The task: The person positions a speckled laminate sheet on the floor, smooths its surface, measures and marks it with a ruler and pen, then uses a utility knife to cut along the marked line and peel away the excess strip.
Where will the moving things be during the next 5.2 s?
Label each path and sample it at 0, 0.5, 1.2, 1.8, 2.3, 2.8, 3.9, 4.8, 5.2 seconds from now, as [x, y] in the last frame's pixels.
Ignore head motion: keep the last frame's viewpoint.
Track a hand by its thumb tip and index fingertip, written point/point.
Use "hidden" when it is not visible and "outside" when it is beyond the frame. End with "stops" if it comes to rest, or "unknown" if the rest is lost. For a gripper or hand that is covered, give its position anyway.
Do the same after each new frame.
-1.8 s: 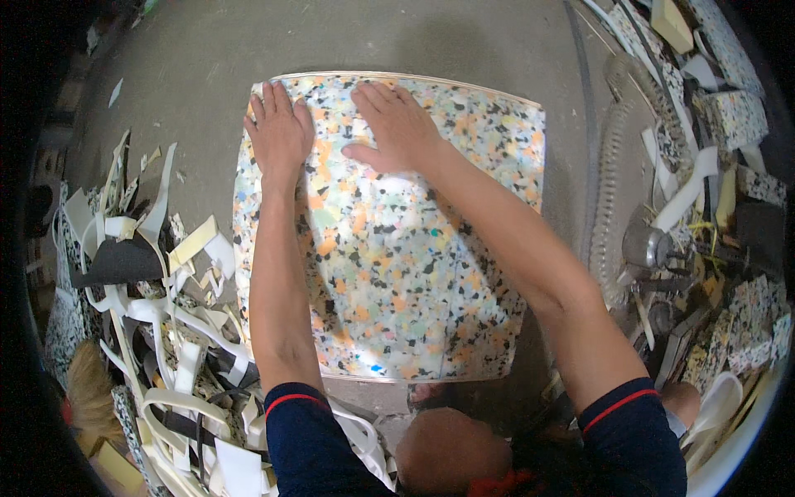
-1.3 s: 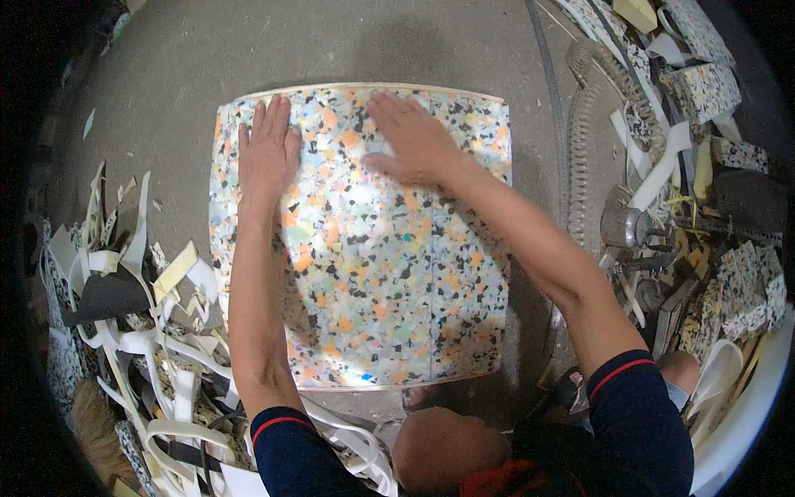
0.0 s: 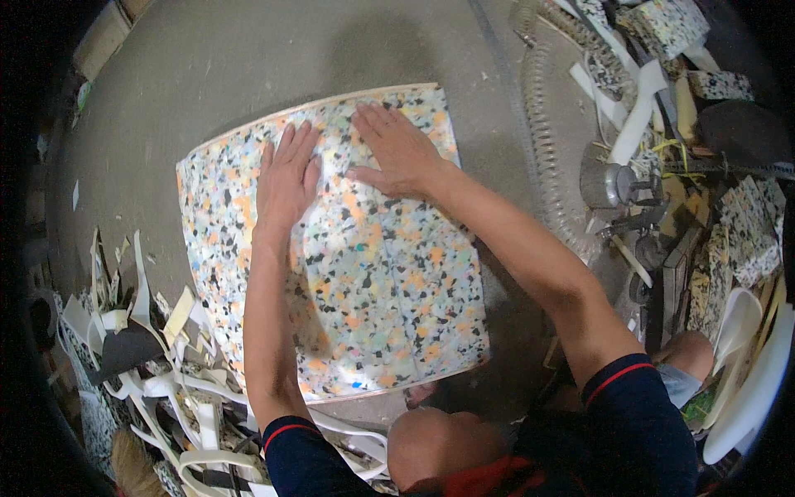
speckled foam-covered board: [338, 242] [338, 242] [338, 242] [338, 242] [338, 242] [338, 242] [335, 230] [346, 221] [367, 198]
left hand: [310, 158]/[312, 130] [310, 159]/[310, 130] [310, 154]/[302, 122] [408, 317]/[387, 289] [393, 318]/[364, 292] [350, 349]/[311, 332] [287, 378]/[291, 380] [296, 394]/[291, 381] [351, 383]/[326, 375]
right hand: [351, 169]/[361, 112] [368, 158]/[385, 102] [376, 158]/[389, 109] [416, 341]/[407, 299] [411, 332]/[410, 286] [383, 330]/[391, 275] [350, 404]/[297, 378] [329, 278]/[304, 225] [354, 234]/[319, 198]

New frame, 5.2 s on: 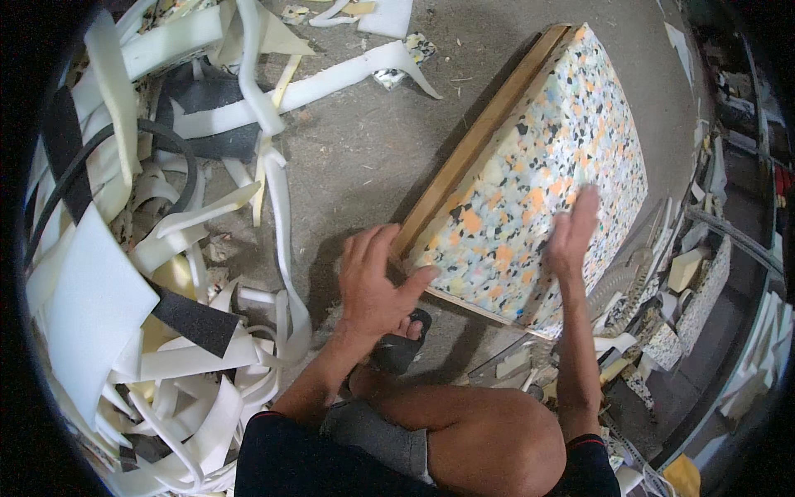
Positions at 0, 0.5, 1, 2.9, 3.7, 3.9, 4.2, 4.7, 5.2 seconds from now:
speckled foam-covered board: [540, 193] [555, 188] [558, 187] [532, 201] [545, 204] [550, 209] [557, 226] [560, 231] [560, 213]
left hand: [433, 273]/[392, 227] [459, 242]/[426, 202] [481, 191]/[449, 179] [537, 139]/[553, 92] [517, 193]/[539, 146] [527, 288]/[557, 279] [522, 329]/[546, 320] [516, 324]/[541, 320] [539, 336]/[557, 318]
right hand: [558, 214]/[584, 182] [502, 191]/[542, 159] [490, 187]/[537, 155] [538, 214]/[568, 199] [546, 289]/[568, 287] [546, 313]/[549, 303] [541, 319]/[534, 305] [541, 313]/[528, 302] [569, 310]/[576, 301]

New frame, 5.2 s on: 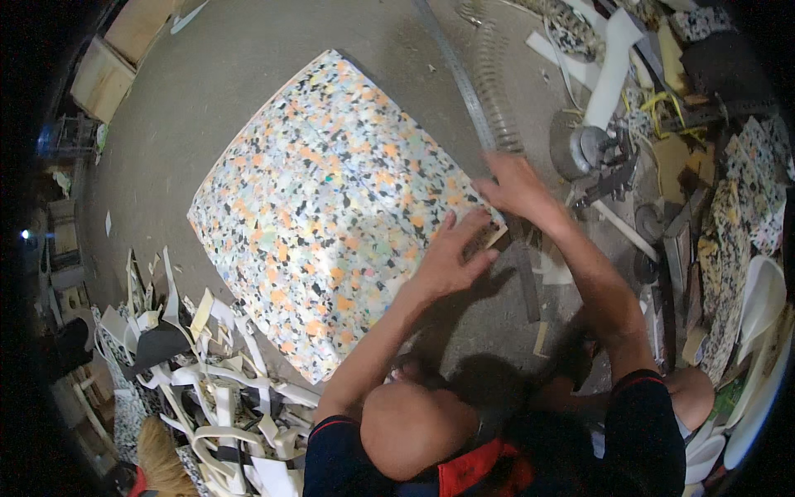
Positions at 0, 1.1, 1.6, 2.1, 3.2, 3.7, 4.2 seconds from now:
speckled foam-covered board: [335, 211] [307, 237] [318, 256] [318, 248] [324, 185] [326, 179] [337, 183]
blue ballpoint pen: hidden hidden hidden hidden hidden [601, 352] [609, 338]
blue pen cap: hidden hidden hidden hidden hidden [596, 342] [606, 328]
left hand: [486, 253]/[479, 213] [311, 277]/[269, 270] [304, 319]/[266, 309] [317, 354]/[319, 351] [318, 310]/[327, 297] [303, 292]/[309, 280] [326, 306]/[338, 290]
right hand: [481, 183]/[484, 158] [367, 219]/[367, 169] [393, 269]/[383, 221] [340, 309]/[322, 272] [435, 255]/[440, 237] [602, 351]/[608, 343] [602, 334]/[606, 324]

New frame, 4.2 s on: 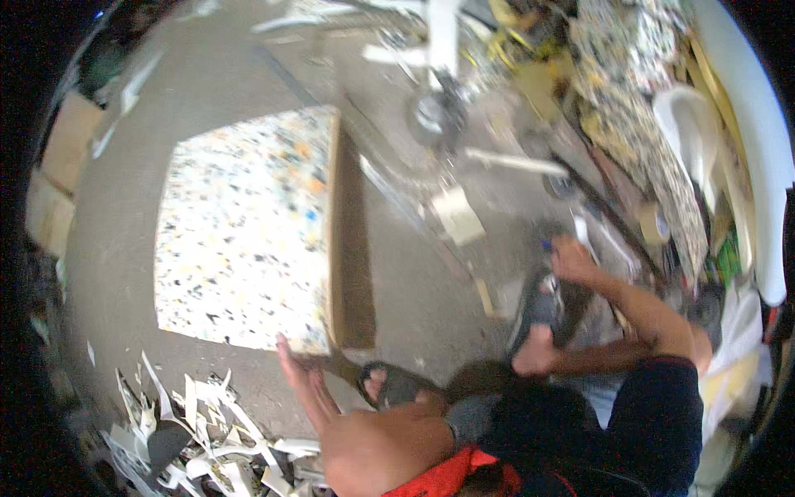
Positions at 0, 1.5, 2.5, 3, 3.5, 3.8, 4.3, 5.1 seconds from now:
speckled foam-covered board: [255, 230] [255, 237] [261, 236] [253, 240] [251, 257] [256, 262] stops
long steel ruler: [370, 171] [370, 171] [342, 112] [372, 100] [295, 89] [251, 229] [246, 327] [245, 319]
blue ballpoint pen: [553, 250] [305, 101] [322, 95] [351, 67] [274, 58] [176, 202] [358, 364] [373, 359]
blue pen cap: [547, 245] [299, 100] [318, 91] [343, 61] [265, 51] [167, 196] [351, 364] [365, 358]
left hand: [277, 337]/[287, 324] [295, 166]/[263, 158] [327, 168]/[278, 157] [343, 202]/[320, 169] [293, 149]/[278, 146] [265, 264]/[277, 250] [217, 339]/[229, 332] [211, 330]/[195, 333]
right hand: [555, 258]/[554, 248] [310, 111]/[314, 103] [319, 109]/[329, 98] [345, 80]/[353, 72] [259, 88]/[267, 84] [178, 234]/[187, 230] [351, 375]/[332, 346] [363, 371]/[349, 343]

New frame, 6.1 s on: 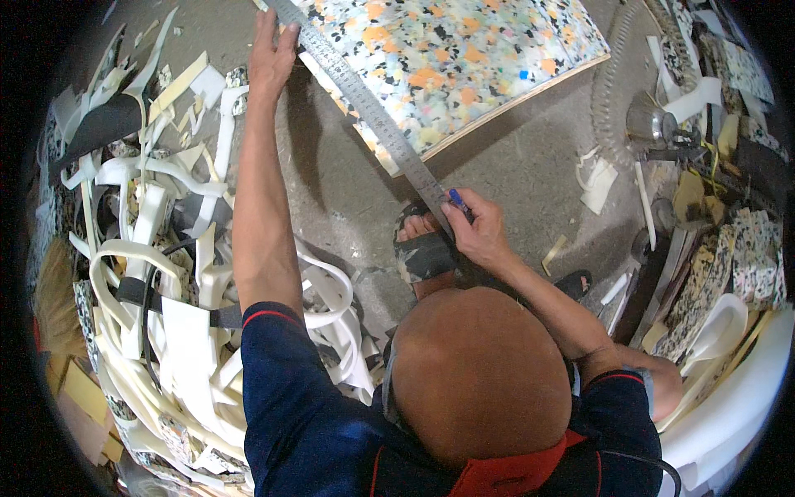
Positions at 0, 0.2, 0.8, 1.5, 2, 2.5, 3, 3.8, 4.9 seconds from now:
long steel ruler: [350, 87] [345, 88] [317, 50] [350, 89] [347, 92] [332, 66] [317, 55] [346, 87] [289, 34]
blue ballpoint pen: [463, 207] [462, 203] [468, 207] [462, 207] [458, 208] [465, 209] [465, 209] [466, 209] [398, 54]
blue pen cap: [456, 198] [455, 194] [463, 198] [456, 198] [451, 200] [459, 200] [458, 200] [460, 201] [369, 108]
left hand: [293, 24]/[268, 8] [292, 29]/[266, 14] [300, 32]/[274, 17] [293, 26]/[268, 11] [285, 29]/[264, 14] [317, 20]/[270, 16] [311, 24]/[270, 19] [308, 16]/[268, 11] [387, 118]/[368, 101]
right hand: [446, 206]/[446, 199] [446, 205]/[446, 198] [451, 206]/[452, 197] [444, 208]/[443, 202] [440, 211]/[440, 200] [445, 210]/[447, 207] [448, 210]/[449, 205] [448, 211]/[446, 206] [378, 58]/[378, 70]

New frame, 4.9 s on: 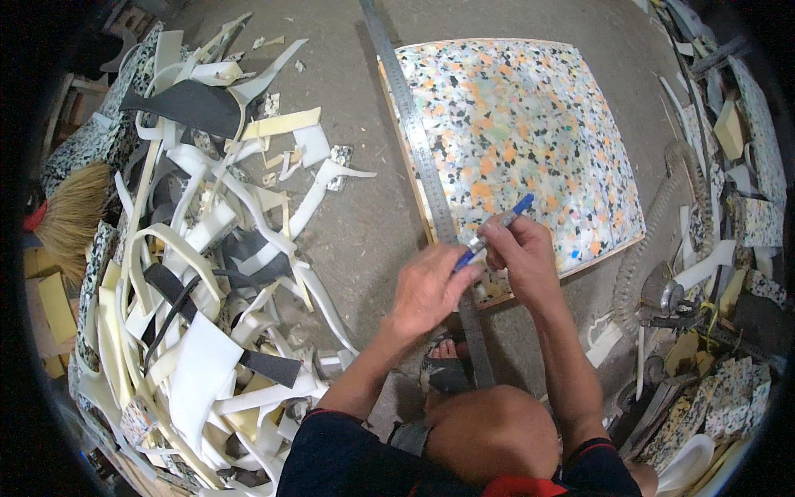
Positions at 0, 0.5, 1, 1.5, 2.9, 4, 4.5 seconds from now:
long steel ruler: [426, 171] [426, 171] [426, 171] [422, 152] [448, 240] [421, 144] [427, 156]
blue ballpoint pen: [501, 225] [464, 195] [618, 110] [432, 62] [500, 320] [414, 50] [418, 55]
blue pen cap: [465, 260] [445, 235] [419, 269] [447, 228] [430, 211] [448, 239] [444, 233]
left hand: [473, 272]/[463, 251] [447, 236]/[446, 249] [432, 279]/[423, 281] [452, 275]/[433, 228] [443, 257]/[431, 185] [451, 281]/[439, 220] [450, 276]/[442, 209]
right hand: [487, 225]/[482, 233] [443, 209]/[440, 214] [605, 107]/[592, 102] [421, 62]/[423, 59] [492, 321]/[487, 299] [407, 50]/[420, 65] [408, 56]/[409, 54]

